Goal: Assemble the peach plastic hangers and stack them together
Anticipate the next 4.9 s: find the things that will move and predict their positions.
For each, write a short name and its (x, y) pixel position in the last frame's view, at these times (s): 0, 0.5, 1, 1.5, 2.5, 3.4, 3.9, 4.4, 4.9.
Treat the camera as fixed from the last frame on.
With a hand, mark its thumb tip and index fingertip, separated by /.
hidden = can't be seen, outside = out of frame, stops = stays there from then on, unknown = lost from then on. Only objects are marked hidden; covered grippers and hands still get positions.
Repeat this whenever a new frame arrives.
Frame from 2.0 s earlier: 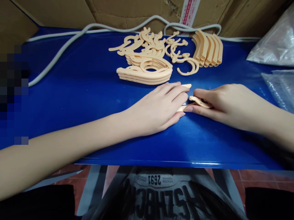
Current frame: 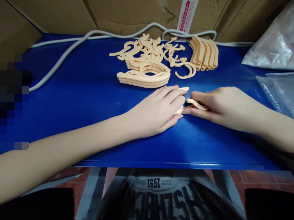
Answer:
right hand: (184, 114)/(196, 111) (185, 113)/(196, 111) (184, 115)/(198, 110) (184, 114)/(195, 110) (184, 114)/(198, 109) (182, 112)/(195, 111) (184, 111)/(190, 107) (184, 108)/(193, 106) (183, 108)/(194, 107)

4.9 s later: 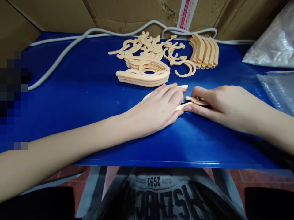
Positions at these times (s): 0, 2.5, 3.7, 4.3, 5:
peach folding hanger: (177, 98) (184, 98) (183, 97) (183, 93) (182, 93)
left hand: (180, 110)/(180, 103) (187, 110)/(187, 107) (187, 107)/(185, 107) (186, 102)/(186, 102) (185, 104)/(184, 103)
right hand: (183, 107)/(194, 106) (196, 100)/(214, 107) unknown

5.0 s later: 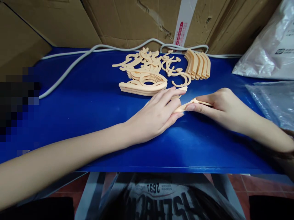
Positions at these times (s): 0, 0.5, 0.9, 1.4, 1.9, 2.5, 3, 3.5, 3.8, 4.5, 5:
peach folding hanger: (178, 102) (180, 104) (185, 112) (181, 119) (176, 120) (174, 122) (171, 116) (175, 113) (183, 117) (188, 101) (184, 100)
left hand: (181, 112)/(181, 111) (180, 114)/(180, 113) (183, 123)/(181, 122) (176, 120)/(177, 124) (174, 111)/(177, 112) (176, 109)/(172, 109) (168, 106)/(179, 105) (162, 109)/(185, 106) (176, 125)/(183, 102) (182, 114)/(191, 84) (184, 111)/(190, 77)
right hand: (188, 109)/(190, 115) (189, 110)/(208, 113) (190, 118)/(214, 118) (179, 147)/(198, 141) (174, 149)/(188, 142) (172, 148)/(182, 127) (186, 125)/(181, 127) (191, 105)/(190, 107) (188, 109)/(188, 108) (200, 91)/(202, 104) (209, 80)/(196, 103)

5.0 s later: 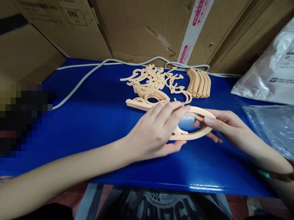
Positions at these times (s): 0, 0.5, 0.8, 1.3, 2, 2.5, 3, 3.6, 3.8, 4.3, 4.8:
peach folding hanger: (183, 123) (149, 93) (149, 97) stops
peach plastic hook: (184, 97) (184, 97) (184, 97) (184, 97) (184, 97) (184, 97) (184, 97) (183, 98) (186, 99) (188, 106) (189, 109)
peach plastic hook: (181, 94) (181, 94) (181, 94) (181, 94) (181, 94) (181, 94) (181, 94) (180, 94) (182, 95) (182, 107) (181, 109)
left hand: (182, 133)/(188, 106) (145, 100)/(154, 77) (145, 105)/(157, 84) (146, 105)/(157, 86) (140, 110)/(149, 80) (142, 110)/(148, 80) (166, 119)/(178, 92) (177, 134)/(182, 124) (177, 135)/(182, 125) (177, 136)/(180, 133) (177, 138)/(179, 137)
right hand: (204, 114)/(193, 126) (185, 126)/(181, 117) (185, 127)/(180, 117) (186, 127)/(180, 117) (186, 126)/(180, 117) (186, 125)/(181, 116) (184, 122)/(180, 114) (184, 114)/(175, 103) (186, 115)/(177, 105) (190, 117)/(182, 114) (189, 117)/(182, 115)

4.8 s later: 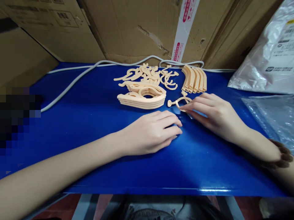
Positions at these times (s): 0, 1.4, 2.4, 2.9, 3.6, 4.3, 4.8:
peach plastic hook: (187, 103) (184, 126) stops
peach plastic hook: (178, 103) (181, 107) (201, 81) (168, 79) (170, 83) stops
peach curved hanger arm: (204, 79) (204, 79) (204, 79) (204, 79) (204, 79) (206, 78) (207, 106)
peach curved hanger arm: (201, 80) (201, 80) (201, 80) (201, 80) (201, 80) (203, 79) (205, 108)
right hand: (187, 111)/(180, 111) (189, 110)/(182, 103) (207, 81)/(212, 85) (170, 72)/(174, 73) unknown

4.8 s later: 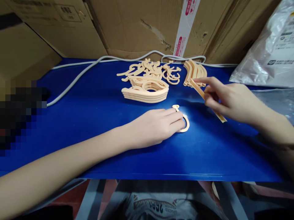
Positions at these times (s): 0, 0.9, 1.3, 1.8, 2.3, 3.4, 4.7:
peach plastic hook: (184, 120) (184, 132) (184, 135) (185, 132) (186, 126) (210, 85) (194, 96)
peach curved hanger arm: (209, 100) (194, 116) stops
peach curved hanger arm: (207, 101) (191, 120) (192, 120) (193, 121) (193, 121) (193, 121) (178, 110)
left hand: (178, 125)/(178, 127) (186, 136)/(180, 133) (185, 137)/(177, 139) (186, 146)/(177, 141) (186, 132)/(176, 133) (185, 125)/(193, 115) (179, 123)/(178, 118)
right hand: (202, 96)/(192, 81) (188, 113)/(177, 109) (189, 117)/(183, 118) (188, 116)/(175, 113) (188, 116)/(183, 118) (195, 98)/(194, 100) (189, 104)/(186, 105)

